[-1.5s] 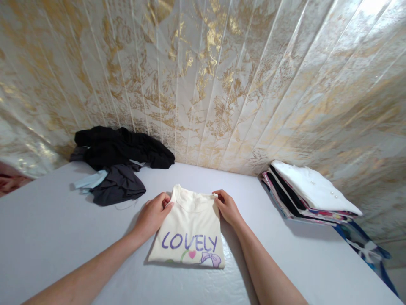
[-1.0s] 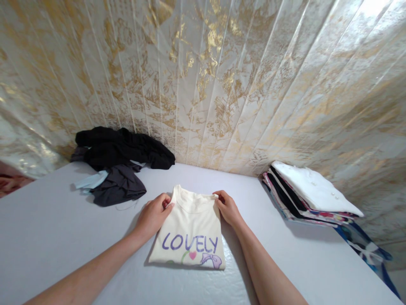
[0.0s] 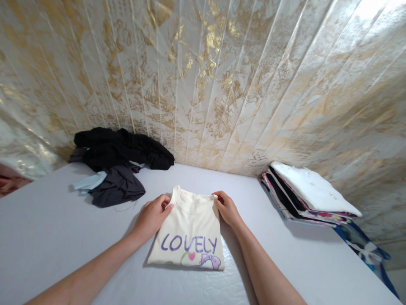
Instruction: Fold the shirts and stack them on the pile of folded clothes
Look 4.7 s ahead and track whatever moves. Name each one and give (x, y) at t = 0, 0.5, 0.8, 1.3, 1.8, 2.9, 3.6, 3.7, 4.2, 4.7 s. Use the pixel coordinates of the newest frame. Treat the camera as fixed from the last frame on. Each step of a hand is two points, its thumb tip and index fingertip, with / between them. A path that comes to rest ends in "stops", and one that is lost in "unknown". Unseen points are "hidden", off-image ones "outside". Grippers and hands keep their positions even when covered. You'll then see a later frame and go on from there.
cream LOVELY t-shirt: (190, 228) (194, 223) (194, 219) (198, 220) (195, 219) (194, 221) (194, 221) (195, 220) (194, 218) (194, 217)
left hand: (171, 205)/(169, 207) (173, 204)/(171, 206) (176, 193)/(174, 191) (201, 216)/(201, 202) (207, 270)/(211, 237) (208, 297)/(218, 249) (212, 295)/(220, 252) (207, 258)/(212, 239) (176, 202)/(172, 203) (177, 198)/(173, 204)
right hand: (217, 201)/(212, 197) (218, 198)/(215, 192) (223, 195)/(220, 186) (210, 202)/(208, 192) (206, 200)/(202, 195) (192, 198)/(193, 195) (198, 190)/(194, 189) (206, 192)/(202, 189) (224, 214)/(222, 215) (220, 208)/(221, 214)

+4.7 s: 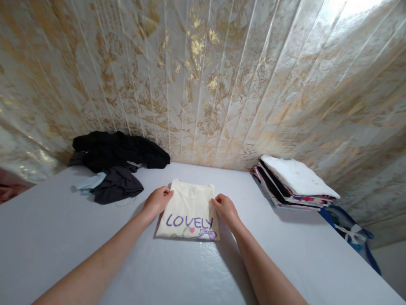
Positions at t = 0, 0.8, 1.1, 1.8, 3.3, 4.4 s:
cream LOVELY t-shirt: (190, 209) (189, 212) (189, 211) (191, 210) (197, 207) (198, 206)
left hand: (173, 193)/(169, 199) (169, 195)/(167, 201) (169, 196)/(167, 197) (173, 195)/(171, 196) (177, 195)/(176, 197) (178, 210)/(178, 198)
right hand: (213, 201)/(215, 206) (216, 206)/(214, 206) (216, 204)/(215, 203) (216, 203)/(216, 205) (219, 198)/(219, 196) (220, 211)/(223, 199)

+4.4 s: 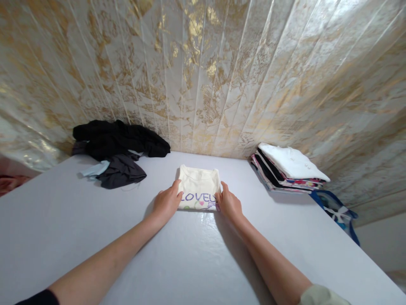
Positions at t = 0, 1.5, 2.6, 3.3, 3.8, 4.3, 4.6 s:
left hand: (180, 192)/(180, 182) (190, 186)/(185, 176) (205, 206)/(204, 191) (210, 229)/(213, 205) (215, 236)/(216, 210) (212, 213)/(213, 203) (176, 179)/(172, 183)
right hand: (219, 193)/(222, 183) (207, 188)/(206, 178) (209, 187)/(213, 178) (213, 187)/(211, 178) (219, 184)/(219, 176) (223, 182)/(220, 181) (220, 184)/(221, 186)

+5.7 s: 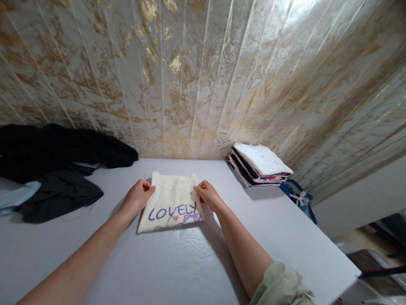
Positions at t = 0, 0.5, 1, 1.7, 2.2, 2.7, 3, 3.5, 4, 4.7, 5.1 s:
cream LOVELY t-shirt: (173, 202) (174, 203) (175, 211) (222, 179) (281, 147) (270, 151) (267, 157) (264, 158) stops
left hand: (155, 186)/(151, 188) (162, 189)/(155, 191) (178, 189)/(171, 193) (173, 188)/(174, 195) (175, 194)/(175, 201) stops
right hand: (195, 187)/(199, 189) (193, 187)/(199, 178) (184, 192)/(180, 194) (224, 169)/(227, 172) (280, 138)/(278, 138) (266, 145)/(267, 146) (274, 145)/(270, 145) (277, 153)/(274, 151) (278, 158)/(274, 155) (257, 154)/(261, 155) (266, 149)/(268, 152)

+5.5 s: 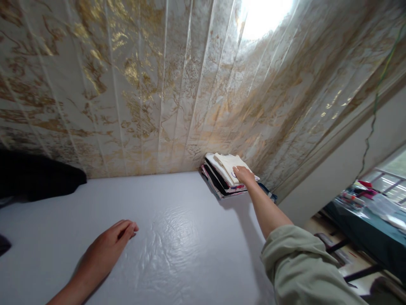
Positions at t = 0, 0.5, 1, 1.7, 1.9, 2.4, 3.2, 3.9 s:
black shirt: (30, 175) (30, 175) (30, 175) (30, 175) (30, 175) outside (109, 298) (123, 295)
left hand: (136, 227)/(136, 234) (136, 226)/(137, 235) (128, 231)/(132, 238) outside outside (66, 197)/(91, 197) (79, 262)/(91, 247) (69, 263)/(77, 258)
right hand: (235, 168)/(236, 172) (167, 205)/(165, 192) (138, 240)/(131, 229) (141, 240)/(131, 232) (141, 240)/(131, 232) (139, 229)/(133, 228) (158, 215)/(158, 204) (168, 227)/(170, 234)

